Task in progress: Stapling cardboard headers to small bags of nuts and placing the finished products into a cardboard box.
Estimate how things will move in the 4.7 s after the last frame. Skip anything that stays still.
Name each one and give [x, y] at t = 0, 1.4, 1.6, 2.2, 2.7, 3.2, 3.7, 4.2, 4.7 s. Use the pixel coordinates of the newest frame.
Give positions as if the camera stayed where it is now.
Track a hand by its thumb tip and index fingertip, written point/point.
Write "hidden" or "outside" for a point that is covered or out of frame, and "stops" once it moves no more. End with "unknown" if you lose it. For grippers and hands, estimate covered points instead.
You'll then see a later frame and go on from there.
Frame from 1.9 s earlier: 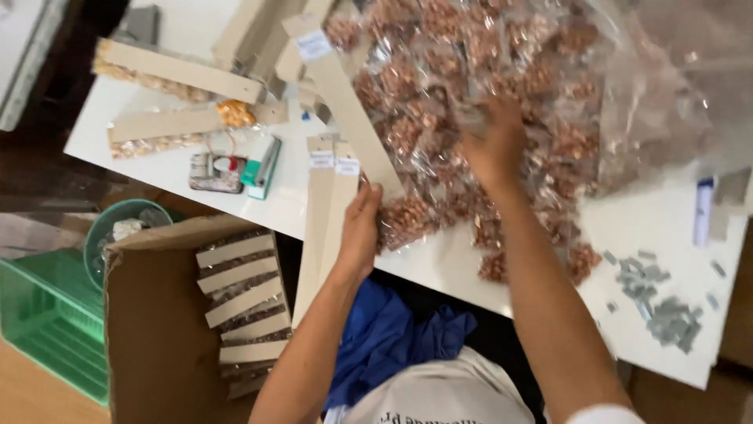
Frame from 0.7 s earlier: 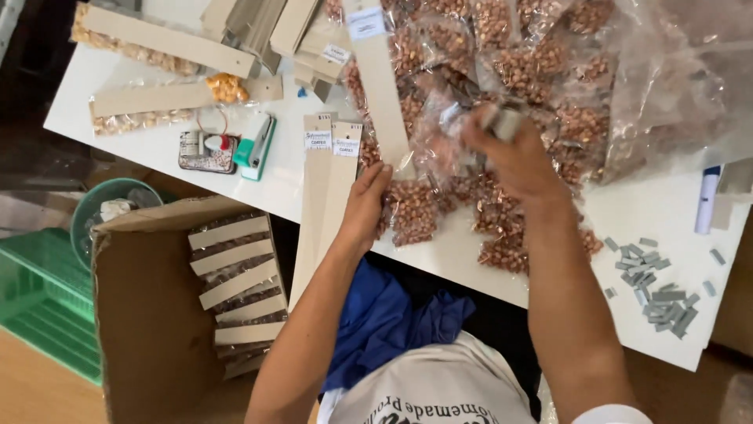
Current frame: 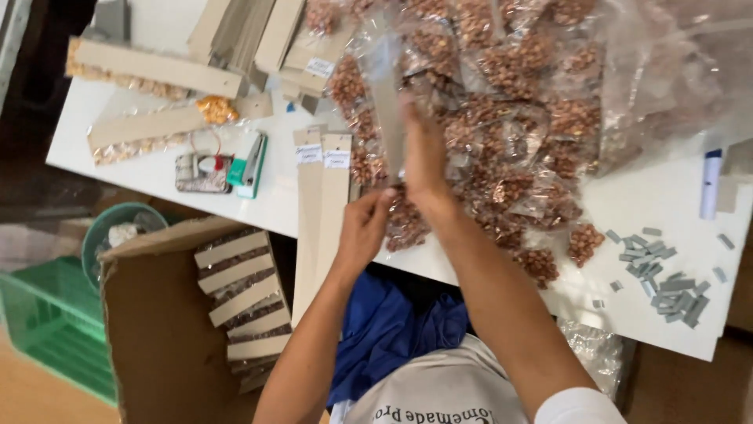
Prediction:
beige metal stapler: [408, 135] [411, 149] [442, 125] [416, 129] [432, 119] [436, 121] [451, 99] [443, 124] [418, 112]
labelled cardboard header strip: [386, 118] [351, 139] [359, 153] [392, 150] [372, 156] [386, 157] [397, 159] [401, 160] [414, 173]
small bag of peanuts: [406, 230] [411, 247] [416, 254] [415, 253] [425, 258] [417, 258] [432, 268] [435, 263] [443, 264]
left hand: [388, 194]/[396, 212] [368, 174]/[381, 174] [358, 176]/[362, 166] [387, 179]/[381, 206] [374, 173]/[371, 165] [375, 160]/[385, 192] [380, 165]/[394, 193] [360, 142]/[387, 137] [405, 172]/[419, 169]
right hand: [398, 94]/[384, 97] [419, 158]/[403, 122] [418, 147]/[427, 111] [414, 95]/[396, 119] [442, 123]/[439, 105] [406, 116]/[410, 118] [441, 115]/[452, 76] [417, 144]/[424, 135] [429, 66]/[410, 100]

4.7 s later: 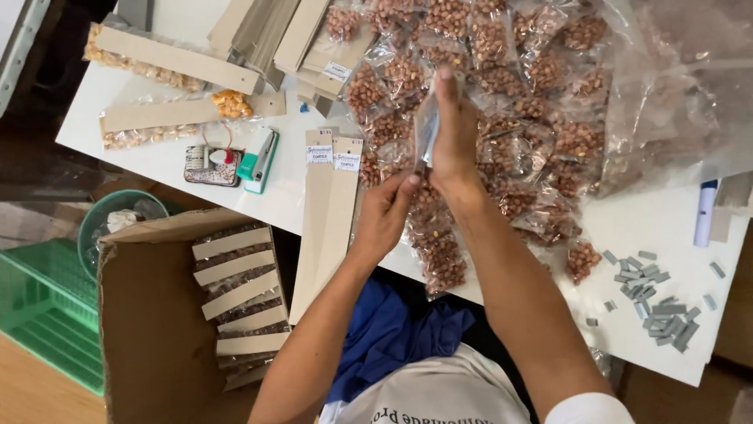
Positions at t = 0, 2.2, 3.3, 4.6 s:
beige metal stapler: [433, 124] hidden [435, 278] [416, 208]
labelled cardboard header strip: [424, 183] [252, 339] stops
labelled cardboard header strip: [339, 220] [339, 220] [304, 193] [414, 124]
small bag of peanuts: hidden hidden [407, 255] [389, 245]
left hand: [414, 180]/[427, 179] [284, 292]/[293, 285] [318, 277]/[313, 272] [388, 247]/[365, 202]
right hand: [448, 81]/[425, 112] [536, 133]/[535, 143] [428, 272]/[434, 261] [422, 161]/[398, 174]

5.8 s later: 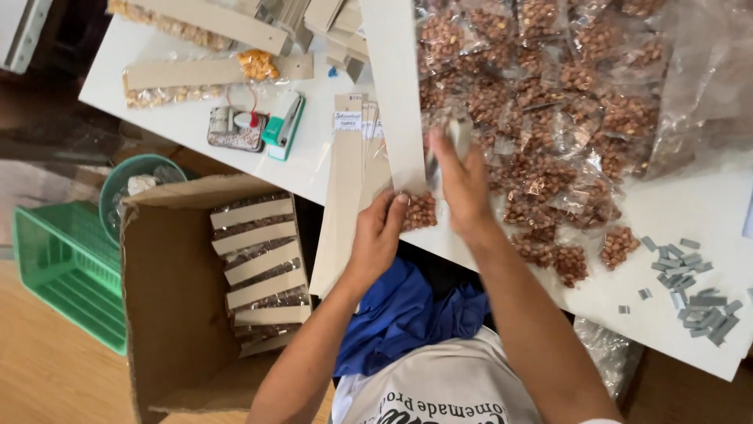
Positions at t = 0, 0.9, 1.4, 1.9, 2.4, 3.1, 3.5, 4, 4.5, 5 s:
beige metal stapler: [453, 141] [445, 154] [423, 147] [498, 127] [452, 127] [578, 231] [569, 207] [530, 167] [511, 161] [487, 170]
labelled cardboard header strip: [397, 82] [383, 79] [415, 82] [376, 83] [407, 89] [466, 158] [500, 152] [471, 126] [461, 118] [426, 121]
small bag of peanuts: [418, 212] [406, 211] [413, 210] [409, 210] [420, 206] [472, 300] [485, 292] [474, 270] [459, 263] [436, 259]
small bag of peanuts: hidden hidden hidden [438, 148] [420, 192] hidden hidden hidden hidden hidden
left hand: [402, 194]/[412, 203] [379, 162]/[391, 159] [404, 192]/[416, 211] [384, 176]/[381, 170] [410, 176]/[418, 194] [473, 250]/[490, 252] [484, 246]/[504, 244] [459, 228]/[474, 224] [450, 219]/[465, 227] [420, 218]/[437, 216]
right hand: [430, 126]/[424, 141] [422, 163]/[440, 156] [424, 99]/[408, 127] [454, 147]/[464, 139] [423, 129]/[428, 133] [704, 212]/[621, 196] [654, 249]/[658, 231] [498, 212]/[510, 208] [461, 240]/[460, 241] [540, 109]/[541, 94]

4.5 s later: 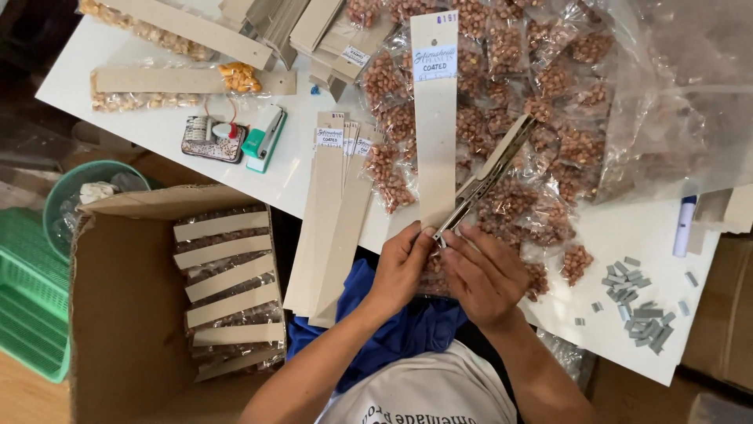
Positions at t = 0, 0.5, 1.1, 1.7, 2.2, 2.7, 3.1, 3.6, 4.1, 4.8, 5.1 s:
beige metal stapler: [485, 179] [463, 186] [501, 151] [417, 180] [495, 128] [445, 144] [443, 141] [443, 164] [438, 151] [483, 160] [455, 146]
labelled cardboard header strip: [435, 139] [405, 140] [392, 122] [399, 134] [367, 114] [403, 121] [397, 122] [396, 126] [421, 135] [415, 147] [414, 149]
small bag of peanuts: [434, 274] [413, 271] [404, 243] [405, 244] [409, 236] [411, 241] [418, 239] [414, 249] [421, 248] [427, 264] [429, 263]
small bag of peanuts: hidden hidden hidden hidden [435, 146] [410, 204] [411, 208] hidden hidden hidden hidden
left hand: [426, 232]/[441, 240] [399, 231]/[414, 229] [394, 218]/[402, 200] [401, 219]/[404, 239] [380, 183]/[377, 179] [393, 182]/[403, 199] [403, 187]/[411, 211] [380, 183]/[389, 180] [415, 191]/[424, 205] [401, 169]/[411, 170] [405, 176]/[418, 188]
right hand: [440, 250]/[439, 252] [512, 133]/[513, 121] [471, 143]/[474, 132] [420, 130]/[395, 130] [458, 127]/[467, 128] [420, 137]/[422, 148] [414, 145]/[422, 143] [423, 170]/[428, 164] [441, 98]/[420, 125] [461, 172]/[464, 160] [423, 155]/[441, 158]

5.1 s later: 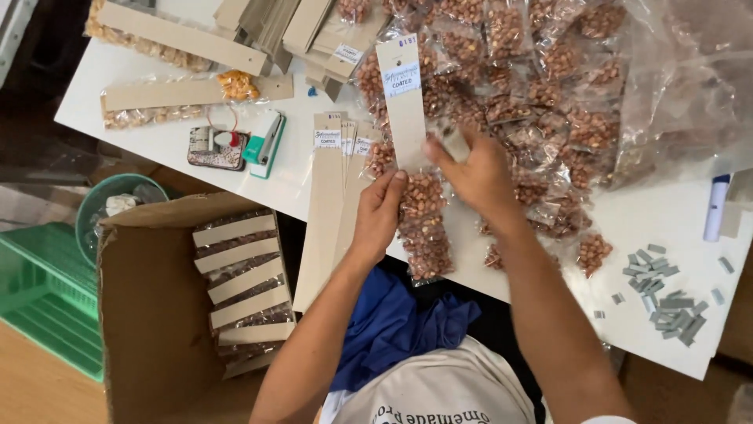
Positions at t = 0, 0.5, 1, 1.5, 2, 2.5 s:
beige metal stapler: [451, 141] [426, 136] [445, 148] [435, 125] [489, 163] [459, 120]
labelled cardboard header strip: [409, 147] [388, 160] [406, 159] [411, 171] [404, 177] [428, 169]
small bag of peanuts: [431, 263] [442, 268] [439, 270] [445, 269] [443, 278] [445, 278]
left hand: [402, 175]/[416, 186] [382, 181]/[390, 199] [375, 151]/[396, 152] [410, 185]/[414, 197] [387, 164]/[385, 157] [414, 162]/[427, 174]
right hand: [418, 153]/[437, 154] [411, 151]/[427, 115] [418, 163]/[425, 155] [435, 87]/[423, 134] [491, 173]/[500, 147] [431, 138]/[449, 110]

